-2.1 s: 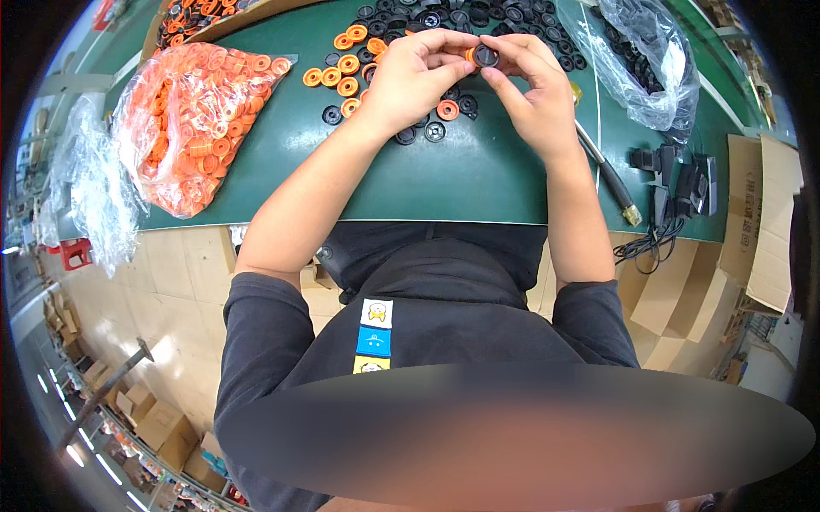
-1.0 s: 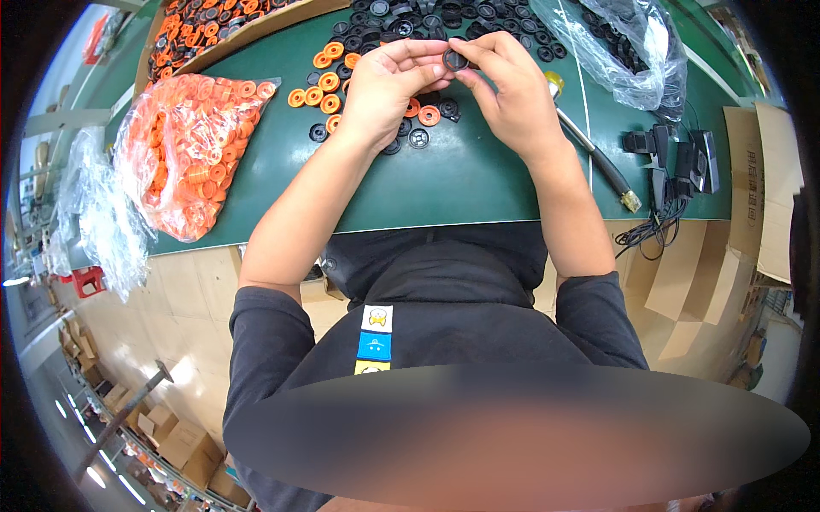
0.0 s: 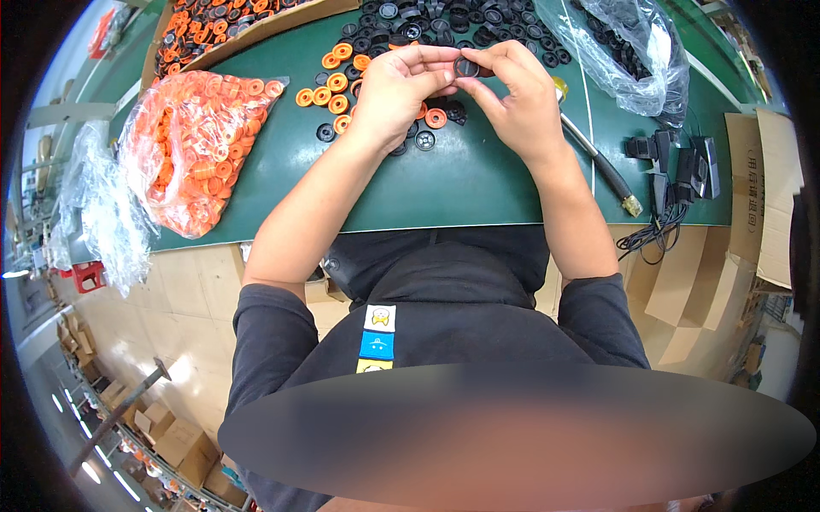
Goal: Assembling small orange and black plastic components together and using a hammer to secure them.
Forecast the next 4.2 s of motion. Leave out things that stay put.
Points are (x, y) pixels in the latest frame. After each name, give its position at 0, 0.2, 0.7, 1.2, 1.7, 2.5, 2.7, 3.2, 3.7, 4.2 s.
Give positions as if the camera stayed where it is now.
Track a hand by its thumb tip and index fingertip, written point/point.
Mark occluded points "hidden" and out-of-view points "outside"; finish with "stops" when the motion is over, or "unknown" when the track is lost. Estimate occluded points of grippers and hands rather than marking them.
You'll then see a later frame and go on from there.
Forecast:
orange plastic disc: hidden (456, 67) (458, 66) (460, 69) hidden hidden hidden hidden hidden (470, 59)
right hand: (463, 83)/(466, 54) (466, 79)/(467, 53) (466, 81)/(464, 51) (464, 86)/(465, 56) (463, 85)/(463, 53) (466, 73)/(462, 58) (467, 73)/(463, 60) (472, 65)/(466, 56) (484, 53)/(461, 53) (465, 76)/(464, 54)

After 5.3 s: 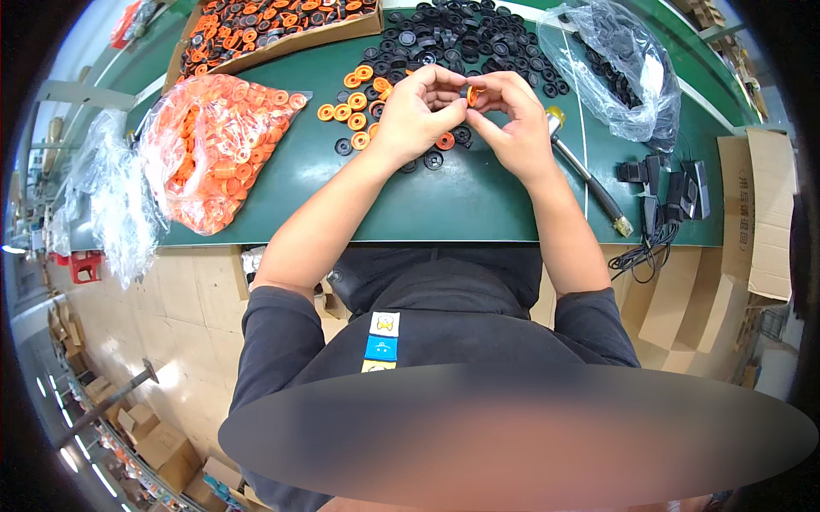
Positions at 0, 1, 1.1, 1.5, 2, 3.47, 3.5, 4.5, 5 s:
black plastic cap: (464, 93) (444, 305) (444, 307) (446, 309) (449, 310) (444, 298) (445, 297) hidden hidden
orange plastic disc: (471, 95) (451, 307) (450, 310) (453, 316) (453, 313) (451, 302) (451, 300) (445, 317) (452, 306)
left hand: (465, 102)/(464, 83) (443, 312)/(447, 297) (442, 315)/(448, 301) (455, 321)/(448, 307) (452, 322)/(447, 308) (448, 311)/(449, 296) (448, 312)/(451, 296) (447, 320)/(440, 305) (449, 314)/(450, 301)
right hand: (468, 110)/(466, 86) (452, 317)/(453, 301) (451, 321)/(453, 305) (455, 331)/(454, 311) (454, 331)/(454, 309) (450, 316)/(450, 297) (450, 315)/(451, 295) (449, 323)/(449, 310) (447, 321)/(452, 300)

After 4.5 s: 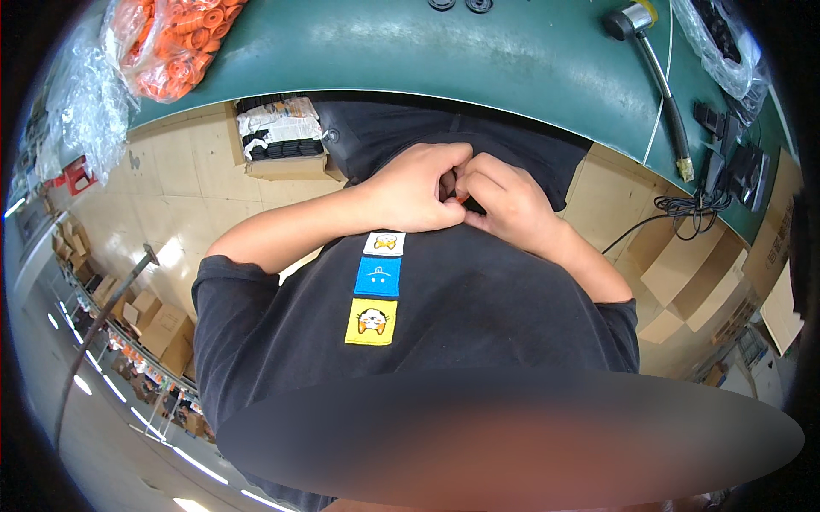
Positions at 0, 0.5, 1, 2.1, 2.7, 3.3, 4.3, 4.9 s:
black plastic cap: hidden hidden (461, 180) (461, 168) outside outside outside outside
orange plastic disc: (459, 201) (470, 189) (466, 186) (473, 173) (515, 64) outside outside outside
left hand: (460, 206)/(455, 185) (464, 198)/(468, 183) (459, 197)/(463, 178) (462, 181)/(470, 164) outside outside outside outside
right hand: (462, 209)/(465, 194) (461, 207)/(471, 182) (460, 199)/(472, 177) (462, 190)/(468, 160) outside outside outside outside

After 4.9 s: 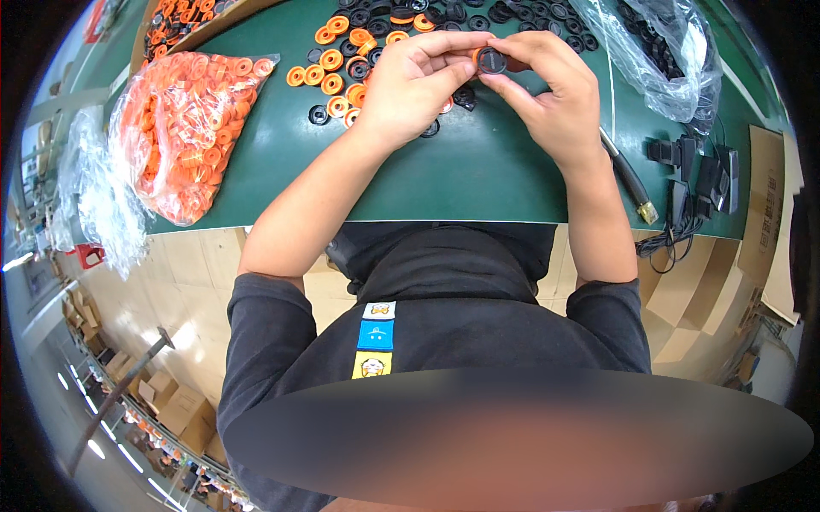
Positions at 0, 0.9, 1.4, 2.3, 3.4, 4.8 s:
black plastic cap: (491, 60) (493, 54) (489, 61) (484, 62) (481, 63) (512, 124)
orange plastic disc: (479, 58) (480, 55) (480, 60) (479, 62) hidden (510, 128)
mallet with black and yellow head: (612, 152) (612, 152) (612, 152) (612, 152) (612, 152) (592, 190)
left hand: (475, 66)/(488, 38) (466, 56)/(478, 36) (470, 60)/(479, 40) (466, 59)/(478, 43) (468, 61)/(442, 44) (495, 86)/(499, 76)
right hand: (488, 79)/(492, 44) (488, 73)/(495, 39) (487, 79)/(492, 44) (482, 81)/(490, 48) (484, 64)/(480, 51) (586, 192)/(565, 165)

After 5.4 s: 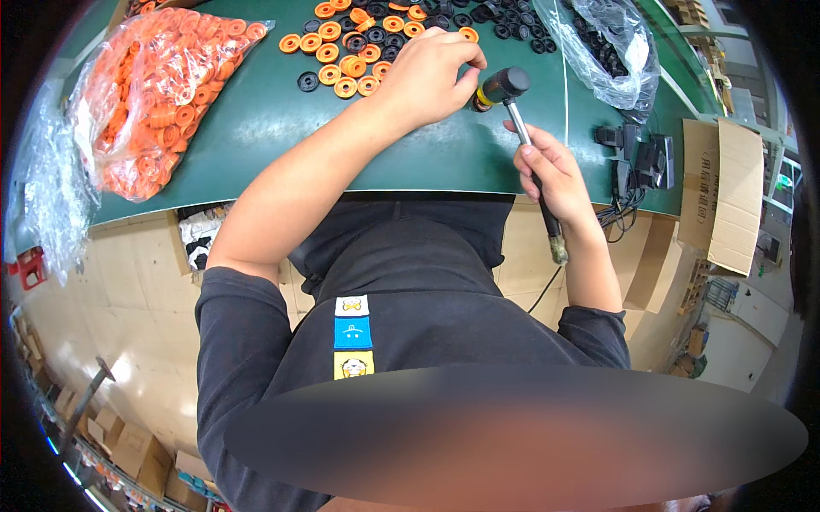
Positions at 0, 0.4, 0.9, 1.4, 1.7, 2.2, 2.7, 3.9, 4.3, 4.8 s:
black plastic cap: (480, 105) (479, 104) (477, 104) outside hidden hidden hidden hidden hidden hidden
mallet with black and yellow head: (528, 148) (522, 164) (549, 150) (552, 99) (567, 115) stops
black plastic cap: hidden hidden hidden hidden hidden hidden hidden (463, 39) (471, 35) (483, 31)
left hand: (472, 73)/(477, 63) (463, 68)/(475, 61) (475, 114)/(477, 97) outside outside (431, 47)/(442, 35) (438, 30)/(432, 20) (461, 34)/(458, 30) (456, 33)/(459, 29) (461, 34)/(469, 18)
right hand: (522, 145)/(504, 125) (516, 166)/(500, 141) (538, 151)/(536, 126) (532, 79)/(559, 93) (474, 41)/(472, 26) (464, 55)/(461, 38) (465, 47)/(458, 35) (465, 47)/(465, 16) (465, 52)/(472, 25) (478, 43)/(487, 18)

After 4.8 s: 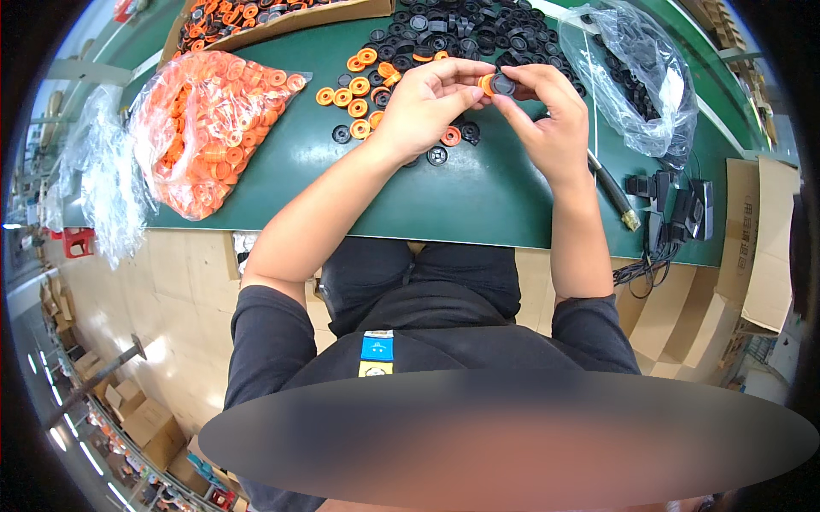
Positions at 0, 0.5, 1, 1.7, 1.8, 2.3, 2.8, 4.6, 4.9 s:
orange plastic disc: (488, 86) (487, 88) (482, 91) (477, 94) (479, 89) (481, 91) (479, 98) (460, 80) (462, 86)
black plastic cap: (502, 84) (498, 88) (492, 90) (486, 94) (497, 83) (490, 93) (488, 99) stops
left hand: (482, 89)/(491, 70) (479, 93)/(488, 74) (475, 95)/(485, 75) (471, 96)/(478, 78) (470, 94)/(477, 75) (473, 95)/(481, 77) (472, 99)/(478, 83) (454, 85)/(459, 66) (459, 96)/(466, 73)
right hand: (499, 97)/(505, 71) (492, 104)/(500, 77) (490, 107)/(496, 78) (487, 107)/(492, 81) (491, 101)/(497, 75) (486, 107)/(493, 81) (487, 114)/(491, 86) (491, 115)/(493, 92) (490, 114)/(496, 90)

